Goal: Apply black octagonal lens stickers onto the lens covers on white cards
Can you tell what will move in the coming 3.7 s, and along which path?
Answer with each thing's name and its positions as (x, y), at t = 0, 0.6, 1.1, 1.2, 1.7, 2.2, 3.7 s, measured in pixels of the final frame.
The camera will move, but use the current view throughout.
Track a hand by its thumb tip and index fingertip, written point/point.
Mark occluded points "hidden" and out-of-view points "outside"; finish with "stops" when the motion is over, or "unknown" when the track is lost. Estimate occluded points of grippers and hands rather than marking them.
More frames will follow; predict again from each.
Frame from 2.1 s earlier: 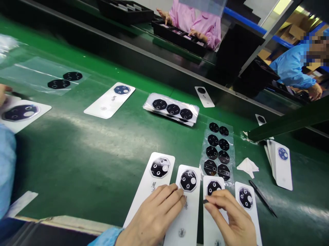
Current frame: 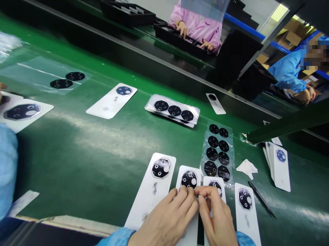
small black cleaning pad: (196, 193) (212, 206) outside outside (206, 203) (188, 179) (184, 178)
left hand: (187, 211)/(195, 197) (185, 215)/(194, 206) (186, 244)/outside (191, 245)/outside (182, 214)/(186, 211) (174, 199)/(183, 193) (175, 204)/(185, 194)
right hand: (204, 196)/(200, 197) (214, 201)/(206, 217) outside/(196, 234) unknown

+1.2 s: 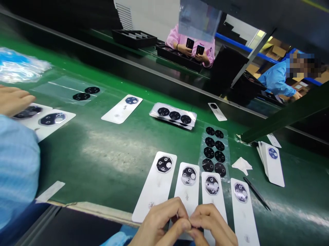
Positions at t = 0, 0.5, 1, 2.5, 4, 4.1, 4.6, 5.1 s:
small black cleaning pad: (190, 225) (202, 189) (187, 172) (183, 172) hidden hidden (164, 167) (163, 170)
left hand: (189, 217)/(183, 233) (182, 196)/(186, 196) (175, 189)/(183, 186) (176, 196)/(185, 187) (148, 196)/(159, 188) (148, 195)/(159, 188) (149, 192)/(160, 186) (146, 194)/(159, 186)

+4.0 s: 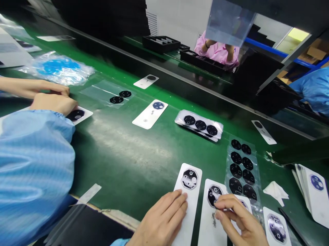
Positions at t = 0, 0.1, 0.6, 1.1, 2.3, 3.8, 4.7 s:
small black cleaning pad: hidden hidden (192, 182) (190, 184) (188, 182) hidden (189, 175)
left hand: (181, 216)/(189, 207) (180, 215)/(188, 206) (181, 211)/(188, 204) (179, 213)/(188, 204) (173, 203)/(185, 197) unknown
right hand: (218, 209)/(214, 208) (214, 206)/(211, 206) (197, 186)/(193, 188) (195, 188)/(189, 189) (193, 184)/(189, 187) (195, 183)/(189, 188) (194, 175)/(190, 181)

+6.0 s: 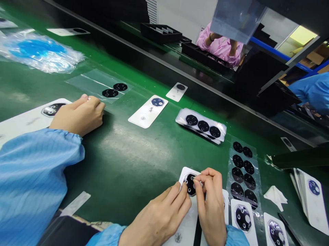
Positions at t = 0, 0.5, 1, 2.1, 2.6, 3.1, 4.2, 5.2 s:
small black cleaning pad: (194, 179) (190, 178) (188, 180) hidden hidden hidden hidden hidden
left hand: (180, 205)/(187, 194) (180, 212)/(187, 194) (179, 208)/(187, 195) (184, 184)/(188, 189) (180, 223)/(186, 214) outside unknown
right hand: (200, 181)/(194, 184) (196, 180)/(189, 186) (196, 181)/(187, 185) unknown

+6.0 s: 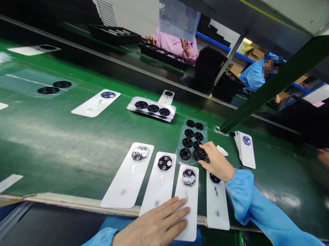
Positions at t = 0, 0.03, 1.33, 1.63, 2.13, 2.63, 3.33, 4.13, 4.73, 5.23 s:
black octagonal lens sticker: (199, 154) (200, 154) (205, 171) (200, 174) (189, 176) stops
left hand: (177, 231)/(191, 225) (177, 232)/(191, 224) (182, 192)/(184, 178) (182, 194)/(183, 179) (182, 196)/(185, 176) (182, 196)/(185, 177) (182, 193)/(185, 177) (179, 193)/(186, 177) (183, 195)/(186, 177) (180, 193)/(186, 177)
right hand: (201, 160)/(197, 147) (202, 160)/(198, 147) (209, 178)/(206, 164) (204, 182)/(200, 166) (195, 182)/(189, 168) (194, 182)/(188, 168) (194, 182)/(188, 170) (194, 181)/(187, 166) (193, 180)/(190, 170) (193, 181)/(191, 171)

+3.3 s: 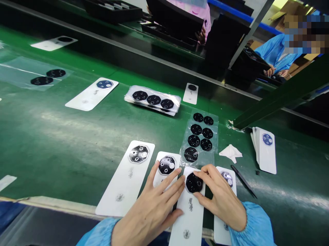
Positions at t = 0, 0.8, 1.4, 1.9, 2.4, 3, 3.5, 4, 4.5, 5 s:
white phone back card with lens cover: (190, 208) (190, 208) (190, 208) (190, 208) (190, 208) (190, 208) (190, 208) (190, 211) (174, 219) (148, 225)
black octagonal lens sticker: (194, 182) (194, 182) (195, 183) (195, 183) (195, 184) (194, 183) (194, 183) (193, 183) (179, 185) (160, 186)
left hand: (185, 205)/(189, 185) (183, 203)/(191, 185) (187, 206)/(191, 185) (184, 204)/(191, 184) (187, 207)/(191, 185) (178, 203)/(190, 185) (186, 207)/(187, 184) (183, 205)/(186, 186) (176, 205)/(167, 159) (158, 206)/(162, 160)
right hand: (200, 189)/(193, 176) (200, 187)/(193, 170) (199, 188)/(196, 176) (199, 188)/(197, 177) (200, 191)/(197, 180) (213, 190)/(205, 179) (222, 204)/(213, 192) (207, 193)/(205, 186) (190, 199)/(198, 201) (168, 205)/(173, 205)

